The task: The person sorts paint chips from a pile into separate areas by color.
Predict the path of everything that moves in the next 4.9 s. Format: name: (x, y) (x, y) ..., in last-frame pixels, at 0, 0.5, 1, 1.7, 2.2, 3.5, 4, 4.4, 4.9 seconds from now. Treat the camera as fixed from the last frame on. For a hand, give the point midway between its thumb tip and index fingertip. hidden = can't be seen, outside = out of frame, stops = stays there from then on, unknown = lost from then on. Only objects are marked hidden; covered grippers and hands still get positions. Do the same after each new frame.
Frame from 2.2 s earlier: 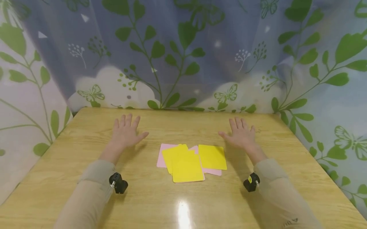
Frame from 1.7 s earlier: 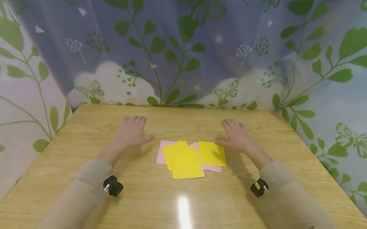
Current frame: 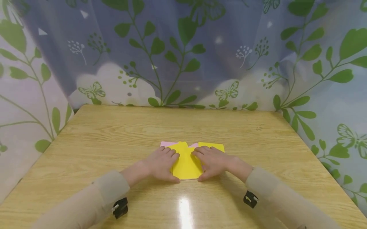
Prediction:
yellow paint chip: (187, 163) (187, 164) (187, 165) (184, 159) (161, 156) (125, 160) stops
left hand: (179, 166) (180, 166) (179, 166) (180, 158) (157, 154) (128, 157) (155, 147) (174, 158) (183, 166)
right hand: (194, 163) (193, 163) (192, 165) (187, 159) (169, 154) (137, 156) (173, 149) (191, 160) (196, 165)

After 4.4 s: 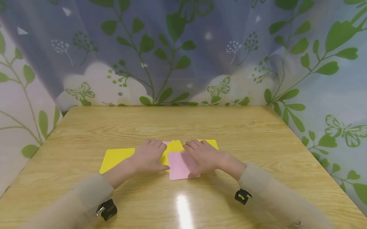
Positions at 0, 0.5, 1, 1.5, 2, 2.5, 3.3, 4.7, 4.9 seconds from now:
pink paint chip: (182, 165) (185, 165) (185, 166) (187, 159) (208, 153) (239, 150) (254, 157) (247, 163) (247, 163)
left hand: (167, 157) (177, 164) (177, 166) (180, 159) (197, 153) (223, 151) (237, 157) (213, 141) (207, 142)
right hand: (185, 158) (190, 163) (190, 164) (191, 159) (210, 151) (237, 150) (250, 155) (229, 142) (223, 142)

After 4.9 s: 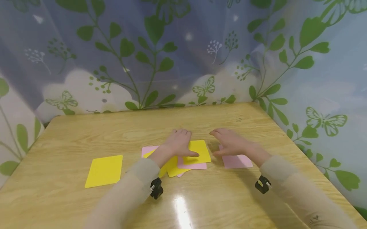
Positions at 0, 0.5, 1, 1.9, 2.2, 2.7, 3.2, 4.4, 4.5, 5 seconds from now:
yellow paint chip: (198, 151) (195, 153) (193, 152) (190, 152) (190, 153) (190, 152) (190, 152) (185, 146) (180, 146) (154, 153)
left hand: (195, 142) (188, 149) (188, 150) (188, 150) (188, 150) (187, 151) (187, 151) (182, 146) (179, 146) (153, 152)
right hand: (211, 142) (200, 149) (199, 149) (197, 149) (197, 149) (196, 149) (197, 148) (189, 147) (186, 147) (165, 151)

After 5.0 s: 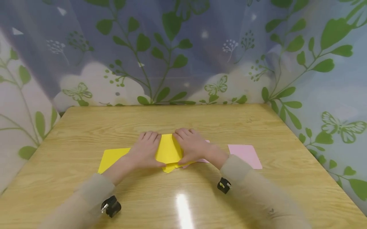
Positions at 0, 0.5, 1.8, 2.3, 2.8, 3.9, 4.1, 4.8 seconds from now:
yellow paint chip: (169, 148) (141, 149) (111, 162) (112, 163) (114, 162) stops
pink paint chip: (204, 160) (204, 160) (204, 160) (204, 160) (204, 160) (204, 160) (195, 150) (198, 150)
left hand: (164, 148) (140, 149) (114, 159) (115, 160) (120, 152) (170, 145) (179, 146) (193, 149)
right hand: (176, 147) (152, 147) (125, 159) (125, 161) (132, 153) (195, 146) (200, 148) (203, 148)

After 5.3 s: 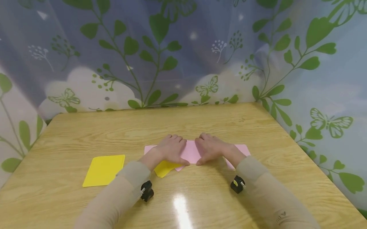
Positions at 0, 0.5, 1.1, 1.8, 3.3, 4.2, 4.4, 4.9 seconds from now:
pink paint chip: (191, 152) (191, 152) (191, 151) (189, 149) (192, 151) (192, 152) (191, 151) (200, 149)
left hand: (188, 150) (188, 151) (189, 149) (187, 146) (190, 149) (190, 149) (190, 148) (198, 147)
right hand: (196, 150) (195, 150) (194, 148) (193, 146) (193, 149) (192, 150) (192, 149) (204, 147)

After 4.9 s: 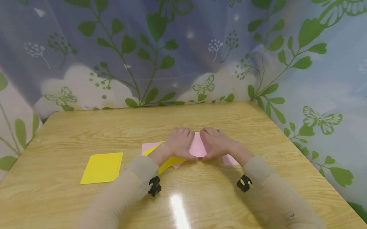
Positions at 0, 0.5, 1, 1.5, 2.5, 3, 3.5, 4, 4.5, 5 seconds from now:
pink paint chip: (197, 146) (217, 148) (229, 148) (231, 150) (233, 150) (228, 150) stops
left hand: (195, 145) (213, 149) (223, 151) (225, 152) (226, 152) (211, 140) (184, 140) (172, 151) stops
right hand: (200, 145) (218, 148) (230, 149) (232, 150) (234, 150) (216, 137) (196, 138) (184, 148) (180, 147) (180, 147)

